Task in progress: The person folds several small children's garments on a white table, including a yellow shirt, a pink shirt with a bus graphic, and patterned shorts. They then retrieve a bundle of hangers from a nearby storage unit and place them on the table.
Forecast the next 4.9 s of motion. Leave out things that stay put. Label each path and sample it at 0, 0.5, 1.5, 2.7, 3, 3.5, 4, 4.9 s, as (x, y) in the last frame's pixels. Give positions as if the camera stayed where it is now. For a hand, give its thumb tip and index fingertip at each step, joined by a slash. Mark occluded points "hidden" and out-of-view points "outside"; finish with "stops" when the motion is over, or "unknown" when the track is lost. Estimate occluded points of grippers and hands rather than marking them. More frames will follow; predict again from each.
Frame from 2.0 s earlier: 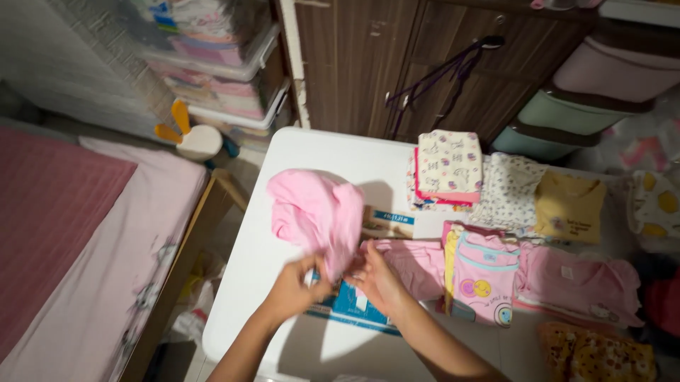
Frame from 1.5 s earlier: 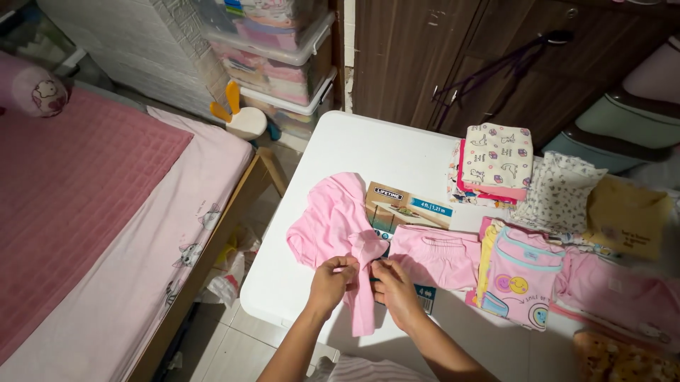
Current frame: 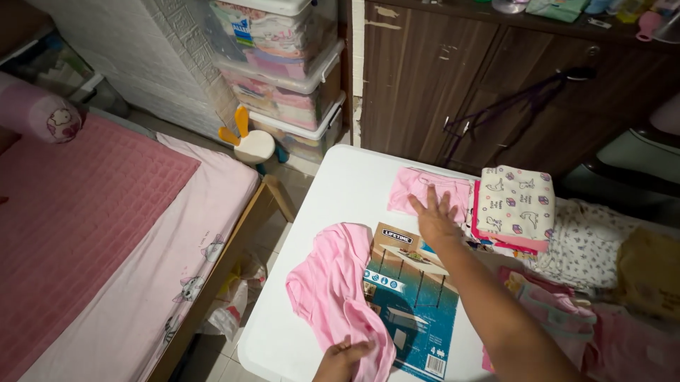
pink shirt with bunny graphic: (336, 295) (367, 297) (419, 327) (408, 330) (420, 318) (433, 236) (408, 269) (352, 290)
left hand: (365, 341)/(369, 336) (389, 341)/(386, 311) (396, 319)/(430, 307) (334, 323)/(334, 298) (358, 339)/(354, 323) (321, 213)/(319, 209) (313, 221)/(323, 193) (290, 319)/(278, 316)
right hand: (428, 221)/(409, 196) (405, 311)/(398, 299) (445, 310)/(424, 305) (483, 322)/(465, 298) (510, 310)/(501, 311) (544, 251)/(538, 252) (544, 281)/(542, 269) (441, 306)/(452, 300)

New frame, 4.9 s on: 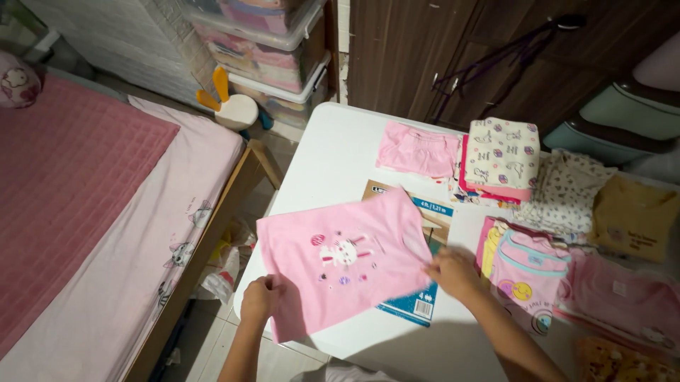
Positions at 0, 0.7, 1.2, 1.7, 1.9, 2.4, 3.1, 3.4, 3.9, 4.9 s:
pink shirt with bunny graphic: (342, 260) (365, 305) (361, 309) (367, 310) (363, 309) (435, 311) (458, 366) (520, 94) (391, 297) (385, 271)
folded pink shorts: (419, 151) (423, 145) (374, 126) (382, 155) stops
left hand: (282, 287)/(270, 285) (306, 291)/(295, 281) (294, 295)/(280, 284) (291, 296)/(274, 295) (296, 302)/(287, 306) (292, 317)/(280, 319) (290, 303)/(277, 297) (300, 295)/(286, 286) (318, 338)/(315, 285) (321, 311)/(318, 261)
right hand: (427, 274)/(437, 269) (406, 184)/(409, 161) (378, 179)/(388, 156) (430, 268)/(455, 251) (427, 305)/(448, 297) (432, 245)/(408, 234) (437, 239)/(433, 241) (585, 145)/(543, 128) (407, 332)/(379, 344) (368, 323)/(347, 321)

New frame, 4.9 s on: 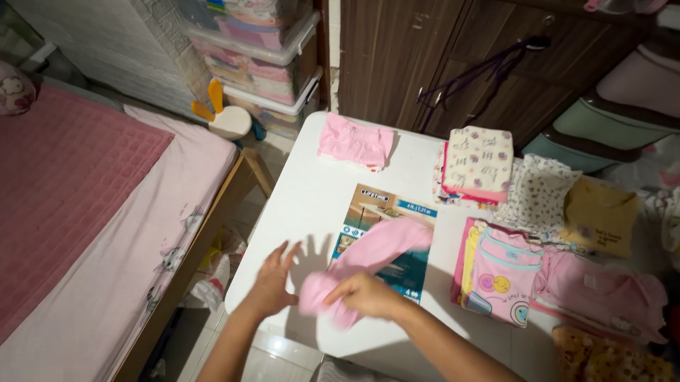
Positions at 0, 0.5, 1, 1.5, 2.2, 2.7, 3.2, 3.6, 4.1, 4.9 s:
pink shirt with bunny graphic: (367, 260) (328, 307) (354, 285) (355, 291) (359, 275) (333, 232) (331, 232) (330, 234) (329, 237) (332, 240)
left hand: (305, 297)/(303, 249) (255, 299)/(263, 295) (276, 278)/(275, 273) (276, 276)/(267, 283) (266, 244)/(265, 245) (256, 277)/(247, 276) (384, 258)/(386, 249) (385, 265)/(386, 253) (380, 256)/(376, 254) (383, 275)/(389, 266)
right hand: (348, 305)/(328, 303) (413, 259)/(406, 234) (431, 225)/(456, 220) (382, 217)/(383, 218) (430, 231)/(431, 222) (415, 273)/(416, 275) (401, 263)/(408, 265) (408, 271)/(409, 273) (399, 271)/(403, 268) (405, 273)/(407, 264)

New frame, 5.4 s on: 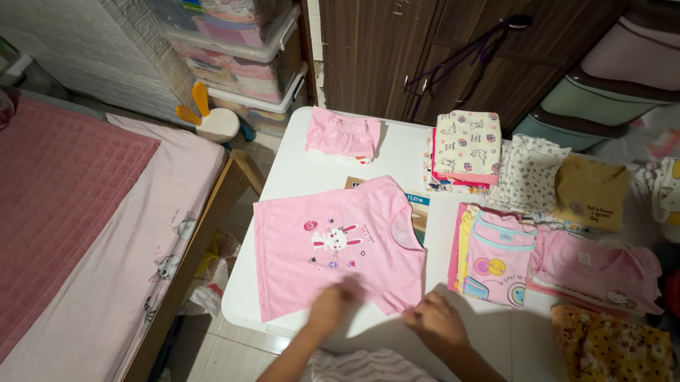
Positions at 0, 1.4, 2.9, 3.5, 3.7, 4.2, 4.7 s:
pink shirt with bunny graphic: (338, 246) (356, 203) (331, 264) (329, 264) (331, 266) (337, 271) (337, 267)
left hand: (351, 298)/(348, 293) (237, 210)/(237, 209) (402, 265)/(404, 265) (374, 247)/(370, 238) (387, 273)/(377, 266) (368, 265)/(365, 257) (356, 277)/(348, 268)
right hand: (412, 311)/(418, 309) (457, 199)/(449, 188) (407, 287)/(410, 282) (407, 292)/(413, 282) (404, 285)/(415, 289) (406, 291)/(419, 294) (403, 272)/(413, 266)

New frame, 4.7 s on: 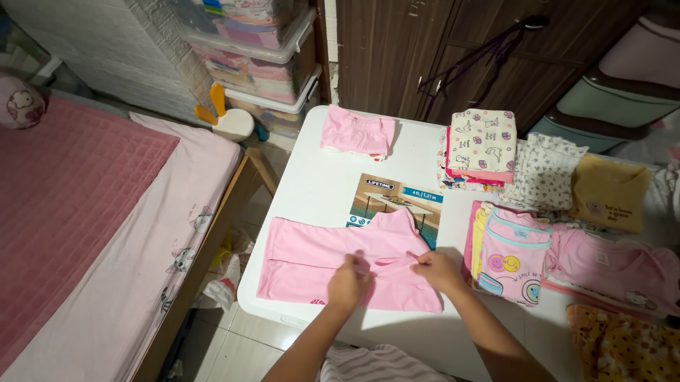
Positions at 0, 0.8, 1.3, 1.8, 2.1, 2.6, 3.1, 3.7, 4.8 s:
pink shirt with bunny graphic: (345, 263) (347, 261) (341, 256) (346, 265) (348, 274) (349, 277) (341, 276) (323, 269) (300, 263)
left hand: (365, 273)/(357, 264) (281, 263)/(283, 250) (330, 289)/(320, 264) (278, 226)/(278, 217) (271, 241)/(270, 237) (320, 286)/(304, 262) (400, 282)/(398, 272) (319, 270)/(305, 259) (272, 251)/(262, 242)
right hand: (412, 269)/(422, 263) (401, 263)/(406, 256) (378, 312)/(374, 284) (403, 221)/(411, 224) (423, 256)/(426, 253) (392, 286)/(399, 262) (404, 277)/(412, 278) (375, 274)/(374, 267) (312, 305)/(307, 280)

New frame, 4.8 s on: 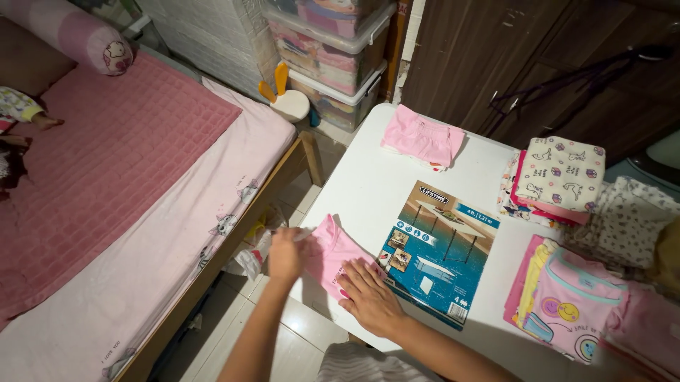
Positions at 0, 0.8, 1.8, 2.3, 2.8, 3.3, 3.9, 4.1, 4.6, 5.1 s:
pink shirt with bunny graphic: (335, 258) (378, 294) (616, 299) (606, 285) (606, 285) (606, 285) hidden hidden hidden hidden
left hand: (307, 241)/(299, 230) (368, 291)/(364, 298) (579, 312)/(583, 271) (585, 292)/(583, 261) (522, 275)/(504, 246) outside outside outside unknown
right hand: (341, 302)/(339, 276) (401, 306)/(405, 293) (641, 307)/(670, 288) (599, 288)/(608, 264) (608, 288)/(638, 269) (384, 357)/(377, 350) outside outside unknown

